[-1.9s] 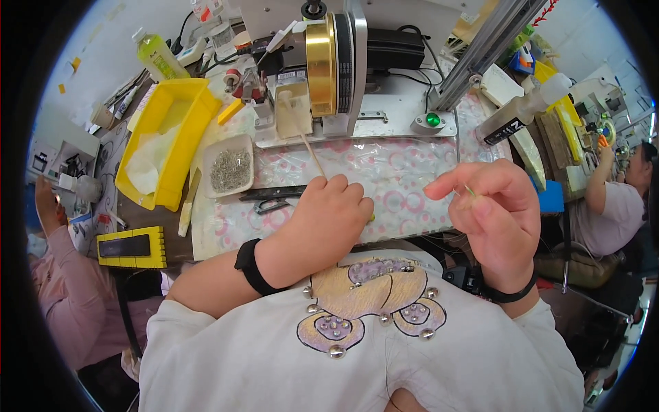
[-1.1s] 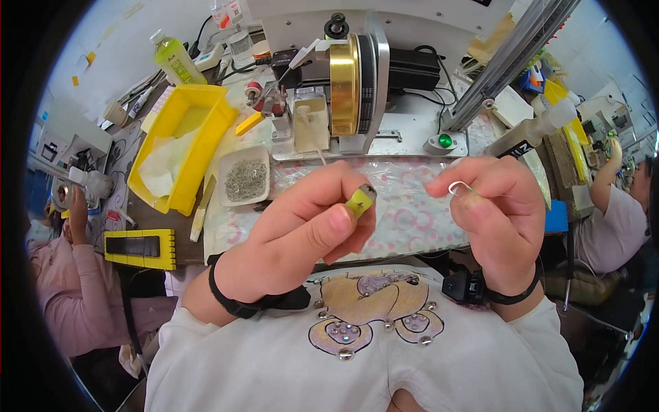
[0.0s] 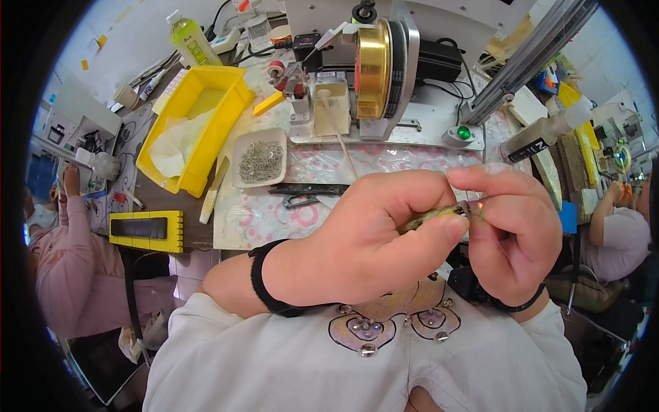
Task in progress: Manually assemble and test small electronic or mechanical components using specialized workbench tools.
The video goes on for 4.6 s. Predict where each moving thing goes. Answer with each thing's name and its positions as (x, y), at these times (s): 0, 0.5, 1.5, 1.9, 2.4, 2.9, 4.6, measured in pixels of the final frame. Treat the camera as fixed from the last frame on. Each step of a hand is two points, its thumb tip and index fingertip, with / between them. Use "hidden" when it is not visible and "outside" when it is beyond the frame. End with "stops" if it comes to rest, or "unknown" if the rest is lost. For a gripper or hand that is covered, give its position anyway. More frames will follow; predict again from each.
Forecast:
yellow-green lighter: (437, 215) (432, 212) (397, 195) (408, 211) (408, 221) (442, 241) (414, 275)
metal fishhook with thin line: (476, 204) (473, 206) (464, 217) (460, 221) (449, 221) hidden hidden
left hand: (452, 226)/(443, 232) (451, 222)/(423, 238) (437, 222)/(437, 198) (431, 231)/(441, 220) (416, 238)/(428, 219) (428, 240)/(436, 233) (422, 241)/(450, 239)
right hand: (477, 215)/(482, 217) (470, 218)/(478, 215) (473, 234)/(475, 228) (474, 235)/(473, 223) (463, 234)/(466, 220) (455, 250)/(468, 229) (466, 250)/(464, 245)

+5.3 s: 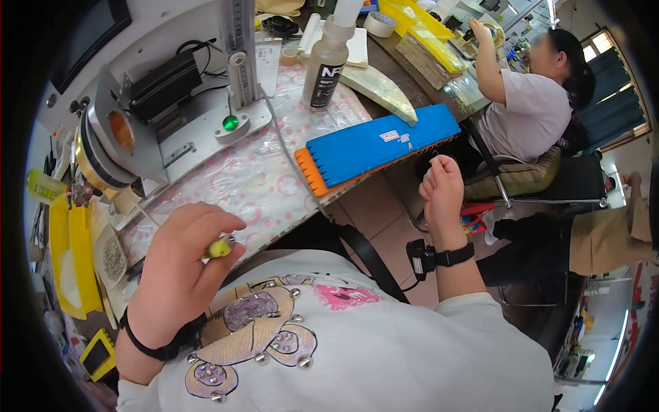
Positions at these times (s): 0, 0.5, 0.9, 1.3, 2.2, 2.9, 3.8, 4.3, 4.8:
yellow-green lighter: (219, 247) (310, 200) (320, 210) (323, 209) (246, 166) (233, 175) stops
left hand: (230, 249)/(234, 230) (305, 200)/(324, 166) (306, 209)/(332, 172) (304, 206)/(331, 172) (232, 182)/(237, 150) (97, 261)/(104, 256) (76, 255)/(91, 260) (72, 258)/(89, 217) (156, 265)/(182, 249)
right hand: (434, 160)/(431, 161) (369, 181)/(370, 179) (361, 188)/(364, 184) (362, 189)/(365, 186) (395, 176)/(405, 163) (242, 117)/(234, 84) (172, 150)/(170, 130) (170, 176)/(172, 170) (169, 154)/(165, 153)

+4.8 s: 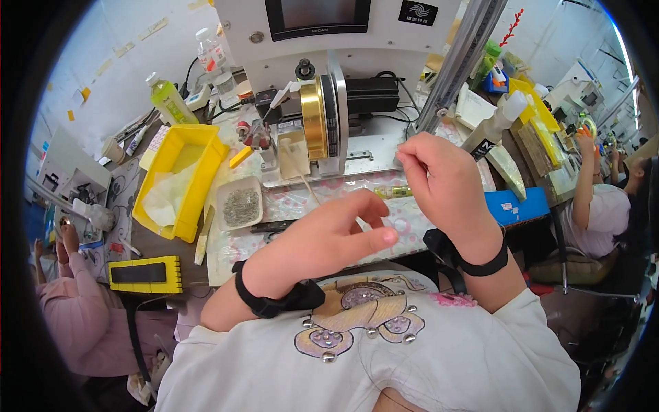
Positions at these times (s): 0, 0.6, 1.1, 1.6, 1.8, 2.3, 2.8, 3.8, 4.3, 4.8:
left hand: (390, 224)/(387, 225) (275, 177)/(298, 208) (323, 217)/(325, 235) (321, 242)/(318, 256) (267, 223)/(275, 240) (237, 212)/(237, 204) (236, 207)/(237, 206) (223, 202)/(220, 201) (223, 196)/(218, 187) (225, 199)/(217, 195)
right hand: (412, 158)/(412, 156) (435, 166)/(427, 152) (469, 188)/(485, 128) (333, 246)/(328, 228) (363, 209)/(368, 208) (380, 197)/(385, 196) (384, 201)/(385, 197) (230, 194)/(234, 189) (238, 186)/(240, 190) (247, 193)/(249, 197)

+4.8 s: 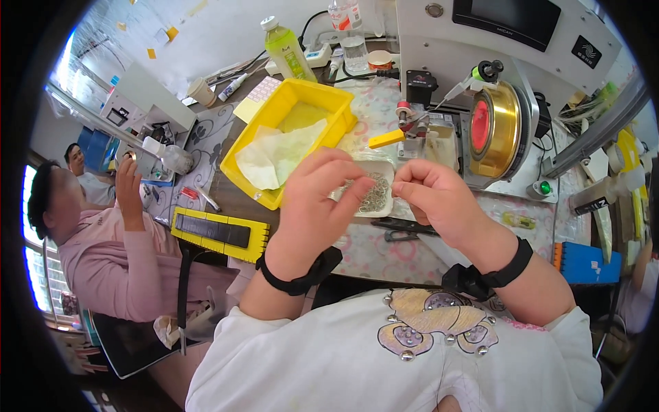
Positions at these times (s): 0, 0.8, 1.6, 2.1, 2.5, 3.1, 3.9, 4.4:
left hand: (365, 186)/(356, 179) (409, 210)/(405, 208) (395, 246)/(394, 253) (415, 240)/(417, 246) (413, 249)/(413, 253) (358, 233)/(361, 233) (446, 231)/(443, 224) (450, 324)/(441, 323)
right hand: (396, 187)/(395, 192) (439, 193)/(443, 202) (400, 228)/(392, 203) (443, 208)/(438, 203) (436, 217)/(441, 220) unknown

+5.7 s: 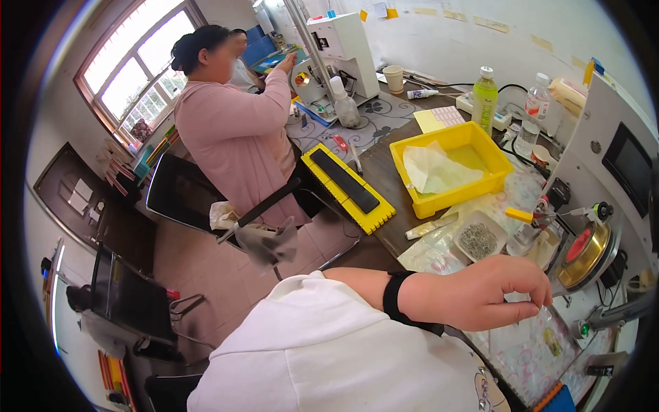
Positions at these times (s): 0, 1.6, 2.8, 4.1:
left hand: (530, 312)/(533, 308) (509, 282)/(512, 276) (506, 261)/(507, 257) (502, 261)/(504, 257)
right hand: (554, 337)/(556, 335) (593, 365)/(586, 369) (476, 263)/(468, 291) (513, 357)/(507, 359)

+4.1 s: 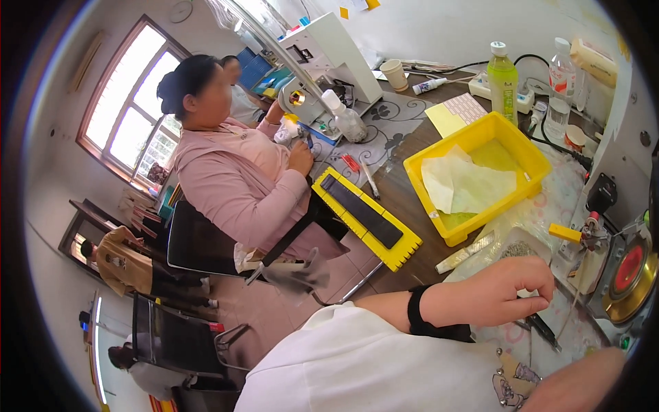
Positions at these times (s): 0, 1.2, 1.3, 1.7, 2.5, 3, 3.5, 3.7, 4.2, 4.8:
left hand: (540, 306)/(542, 300) (540, 305)/(545, 300) (540, 306)/(545, 301) (538, 338)/(538, 335) (518, 330)/(523, 325) (570, 272)/(573, 263) (593, 219)/(594, 213) (595, 226)/(595, 220) (594, 227)/(596, 222) (589, 229)/(602, 226)

